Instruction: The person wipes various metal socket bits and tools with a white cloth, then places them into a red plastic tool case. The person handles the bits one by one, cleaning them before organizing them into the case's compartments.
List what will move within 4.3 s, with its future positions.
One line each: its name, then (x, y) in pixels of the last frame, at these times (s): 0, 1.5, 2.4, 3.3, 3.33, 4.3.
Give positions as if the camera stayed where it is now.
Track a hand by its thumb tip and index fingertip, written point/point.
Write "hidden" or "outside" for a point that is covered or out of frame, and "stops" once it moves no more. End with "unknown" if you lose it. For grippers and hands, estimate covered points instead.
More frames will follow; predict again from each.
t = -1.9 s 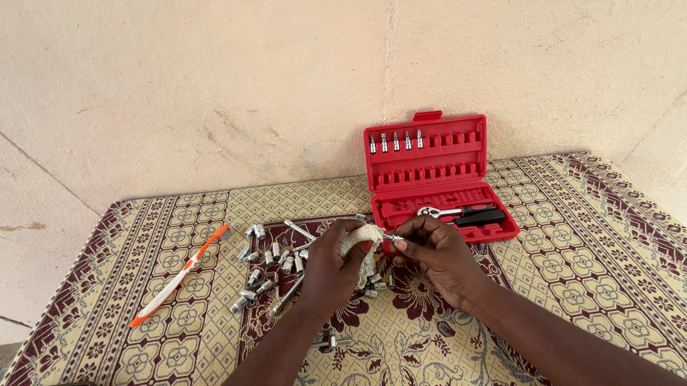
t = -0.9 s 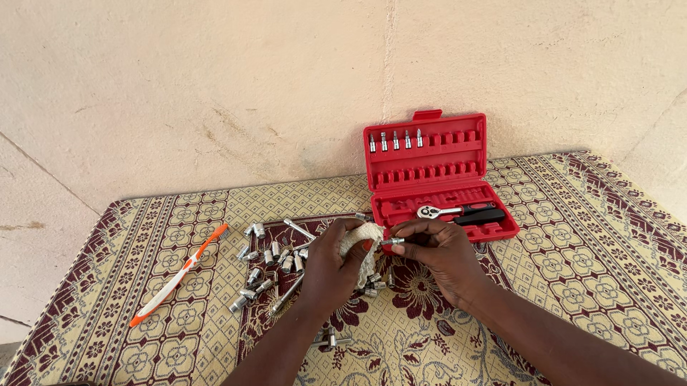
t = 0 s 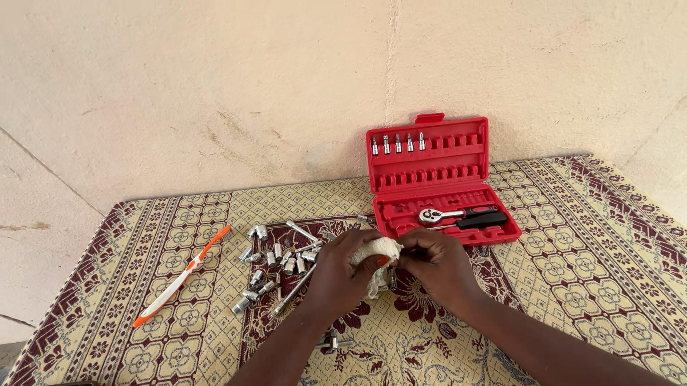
white cloth: (379, 257) (371, 252) (373, 252) (373, 251) (373, 251) (325, 227)
chrome socket bit: hidden (435, 204) (430, 144) stops
left hand: (383, 259)/(379, 237) (375, 251)/(374, 236) (378, 249)/(376, 235) (378, 249)/(375, 236) (378, 249)/(375, 236) (319, 214)/(322, 210)
right hand: (400, 263)/(396, 252) (439, 203)/(435, 200) (435, 144)/(438, 139) (433, 144)/(448, 150) (433, 144)/(449, 150) (381, 280)/(384, 269)

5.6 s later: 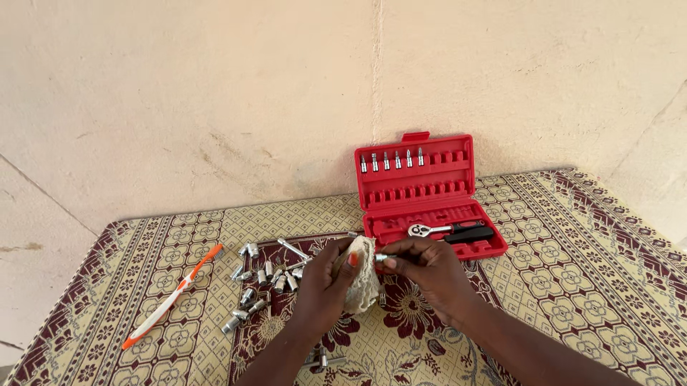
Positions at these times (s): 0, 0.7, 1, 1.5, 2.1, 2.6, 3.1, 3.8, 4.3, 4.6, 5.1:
chrome socket bit: (381, 257) (385, 260) (385, 259) (386, 259) (386, 258) (388, 259) hidden hidden (392, 265) (392, 267) hidden
left hand: (357, 256)/(360, 243) (370, 275)/(370, 249) (368, 277)/(370, 250) (368, 276)/(372, 251) (366, 273)/(366, 247) (367, 273)/(366, 247) (367, 276)/(368, 250) (369, 280)/(373, 253) (368, 279)/(372, 252) (366, 282)/(374, 255) (373, 273)/(370, 253)
right hand: (388, 262)/(382, 251) (391, 269)/(384, 259) (392, 271)/(386, 261) (391, 274)/(386, 265) (389, 270)/(385, 262) (391, 268)/(385, 256) (398, 272)/(387, 261) (399, 272)/(387, 263) (399, 275)/(386, 264) (398, 274)/(386, 265) (389, 264)/(384, 256)

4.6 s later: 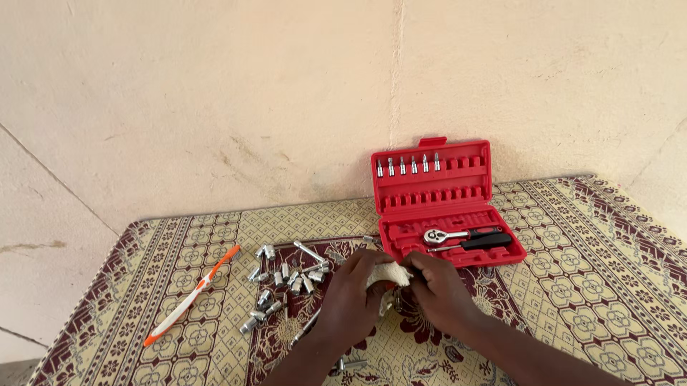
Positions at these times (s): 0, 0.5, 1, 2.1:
left hand: (382, 288)/(391, 261) (389, 279)/(386, 259) (382, 268)/(379, 247) (385, 281)/(384, 251)
right hand: (414, 281)/(401, 271) (405, 270)/(400, 263) (402, 271)/(398, 262) (410, 272)/(401, 256)

